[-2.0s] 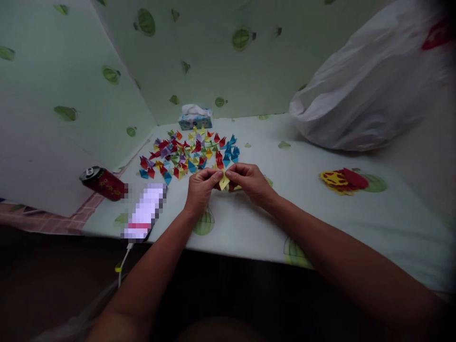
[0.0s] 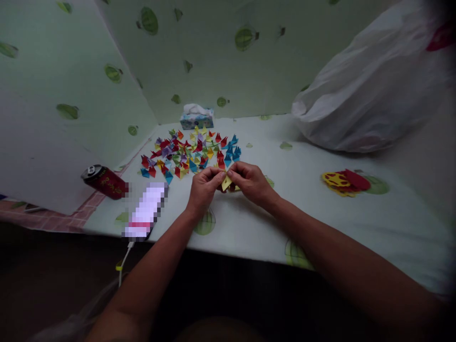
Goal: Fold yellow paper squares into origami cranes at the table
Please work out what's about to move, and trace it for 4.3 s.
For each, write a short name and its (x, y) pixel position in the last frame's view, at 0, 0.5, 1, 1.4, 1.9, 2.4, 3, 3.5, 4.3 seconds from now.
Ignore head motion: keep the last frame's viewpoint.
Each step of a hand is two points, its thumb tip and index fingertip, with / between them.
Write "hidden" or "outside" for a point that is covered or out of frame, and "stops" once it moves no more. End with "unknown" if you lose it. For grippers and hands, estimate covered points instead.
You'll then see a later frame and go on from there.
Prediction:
folded yellow origami paper: (227, 181) (227, 181) (226, 181) (229, 182) (230, 184) (223, 178) (224, 177) (225, 175) (227, 172)

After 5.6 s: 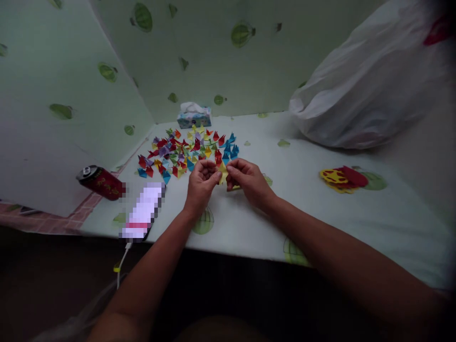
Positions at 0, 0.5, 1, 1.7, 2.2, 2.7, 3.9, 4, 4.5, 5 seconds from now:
left hand: (223, 172)/(214, 167) (221, 172)/(214, 166) (224, 170)/(218, 171) (229, 175)/(220, 169) (229, 173)/(223, 179) (229, 174)/(224, 180) (230, 174)/(224, 181) (230, 173)/(223, 181) (229, 173)/(222, 182) (225, 169)/(220, 173)

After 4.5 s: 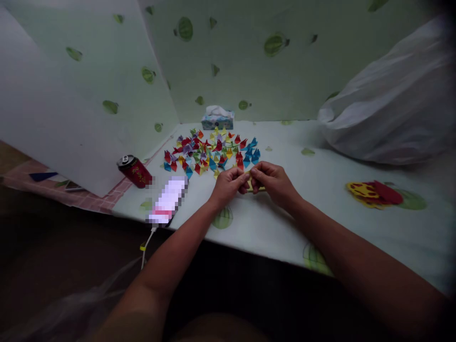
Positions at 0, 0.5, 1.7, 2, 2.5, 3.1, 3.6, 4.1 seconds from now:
folded yellow origami paper: (249, 180) (250, 169) stops
left hand: (254, 173)/(245, 181) (251, 169)/(244, 173) (247, 168)/(241, 171) (245, 166)/(242, 172) (248, 168)/(245, 171) (248, 168)/(245, 170) (249, 168)/(248, 170) (247, 169)/(243, 174)

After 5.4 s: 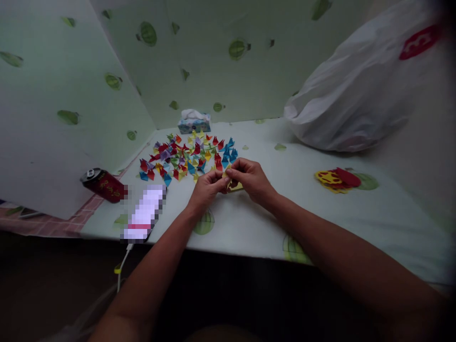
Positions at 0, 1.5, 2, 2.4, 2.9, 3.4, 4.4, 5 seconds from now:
left hand: (232, 178)/(229, 181) (231, 177)/(224, 184) (222, 171)/(215, 167) (219, 170)/(219, 172) (219, 170)/(218, 173) (221, 172)/(219, 166) (222, 174)/(219, 173) (220, 171)/(219, 171)

